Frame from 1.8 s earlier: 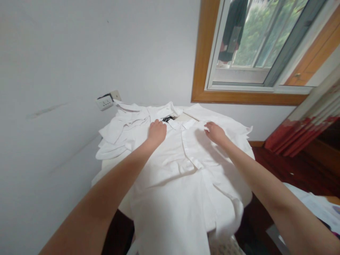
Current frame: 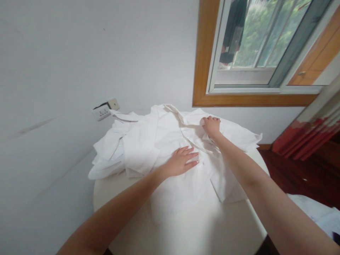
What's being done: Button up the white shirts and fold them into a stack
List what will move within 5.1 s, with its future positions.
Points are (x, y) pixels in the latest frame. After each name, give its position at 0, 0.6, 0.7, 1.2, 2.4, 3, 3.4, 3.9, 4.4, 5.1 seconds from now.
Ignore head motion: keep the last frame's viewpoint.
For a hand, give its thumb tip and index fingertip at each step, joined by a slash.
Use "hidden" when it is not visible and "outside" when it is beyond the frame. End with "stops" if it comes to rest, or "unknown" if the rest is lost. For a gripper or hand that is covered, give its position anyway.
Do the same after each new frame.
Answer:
white button-up shirt: (186, 147) (189, 150) (188, 150) (189, 152) (187, 158) (186, 162) (185, 160) (186, 162) (186, 158) (185, 156)
left hand: (196, 163)/(198, 155) (188, 177)/(192, 172) (187, 175)/(192, 171) (183, 175)/(181, 172) (183, 231)/(193, 201) (129, 227)/(142, 224) (175, 189)/(174, 189) (186, 187)/(189, 179) (183, 158)/(186, 159) (184, 161)/(188, 156)
right hand: (204, 125)/(204, 121) (205, 116)/(204, 106) (202, 123)/(199, 116) (208, 162)/(211, 161) (201, 178)/(198, 174) (204, 178)/(199, 176) (200, 169)/(201, 171) (196, 173)/(204, 173) (194, 172)/(207, 168) (189, 159)/(190, 160)

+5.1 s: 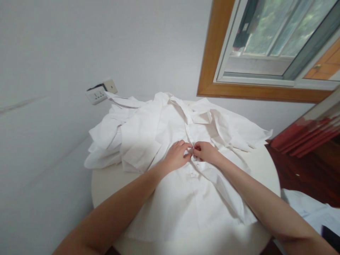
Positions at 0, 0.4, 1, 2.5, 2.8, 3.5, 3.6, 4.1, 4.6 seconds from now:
left hand: (188, 154)/(192, 149) (189, 152)/(190, 151) (189, 150)/(189, 153) (185, 150)/(187, 153) stops

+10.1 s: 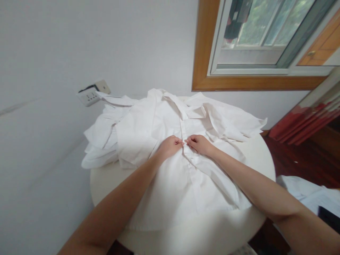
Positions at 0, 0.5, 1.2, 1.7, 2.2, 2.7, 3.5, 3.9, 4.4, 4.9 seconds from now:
white button-up shirt: (185, 143) (185, 143) (185, 142) (187, 145) (188, 148) stops
left hand: (183, 143)/(183, 146) (183, 144)/(182, 143) (182, 145)/(183, 136) (178, 148)/(185, 144) (186, 162)/(185, 151) (185, 164)/(186, 167) (192, 168)/(190, 167) (191, 166)/(188, 171) (193, 166)/(190, 171) (194, 167)/(191, 172)
right hand: (187, 141)/(191, 147) (187, 143)/(188, 146) (190, 144)/(191, 133) (196, 144)/(194, 136) (201, 147)/(196, 147) (199, 163)/(200, 168) (199, 165)/(197, 164) (197, 165)/(196, 168) (197, 166)/(195, 168) (195, 168)/(193, 170)

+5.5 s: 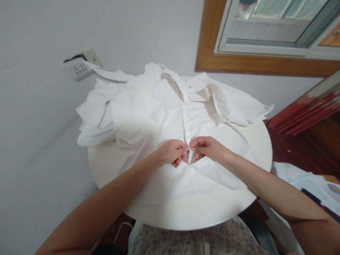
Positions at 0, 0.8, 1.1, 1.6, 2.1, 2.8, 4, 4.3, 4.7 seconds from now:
left hand: (191, 149)/(186, 157) (188, 147)/(185, 156) (189, 147)/(185, 156) (189, 148)/(185, 155) (186, 150)/(185, 154) (186, 151)/(185, 152) (189, 150)/(186, 151) (187, 149)/(186, 150) (181, 136)/(184, 131)
right hand: (190, 152)/(191, 149) (190, 150)/(190, 151) (192, 149)/(191, 151) (192, 149)/(192, 150) (190, 151)/(192, 151) (192, 153)/(193, 152) (193, 149)/(194, 152) (194, 149)/(192, 151) (195, 145)/(193, 148)

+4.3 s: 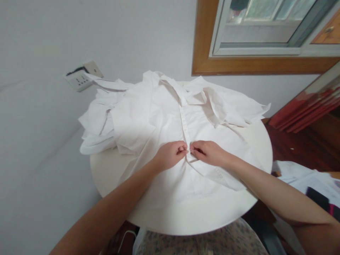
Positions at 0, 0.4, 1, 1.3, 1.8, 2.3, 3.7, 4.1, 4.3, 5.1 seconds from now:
white button-up shirt: (185, 135) (185, 134) (186, 138) (187, 147) (189, 162) (188, 162) (193, 173) (189, 162) (190, 163) (191, 159)
left hand: (187, 153)/(186, 153) (180, 140)/(183, 134) (186, 152)/(190, 139) (187, 165)/(192, 152) (186, 176)/(191, 162) (172, 123)/(169, 115) (174, 126)/(174, 120) (175, 126)/(174, 119) (175, 127)/(175, 119) (181, 115)/(176, 107)
right hand: (193, 152)/(192, 154) (194, 148)/(192, 151) (198, 145)/(196, 133) (201, 155)/(199, 141) (208, 170)/(204, 153) (189, 129)/(189, 123) (202, 124)/(201, 114) (202, 110)/(205, 103) (199, 112)/(204, 105) (198, 109)/(200, 103)

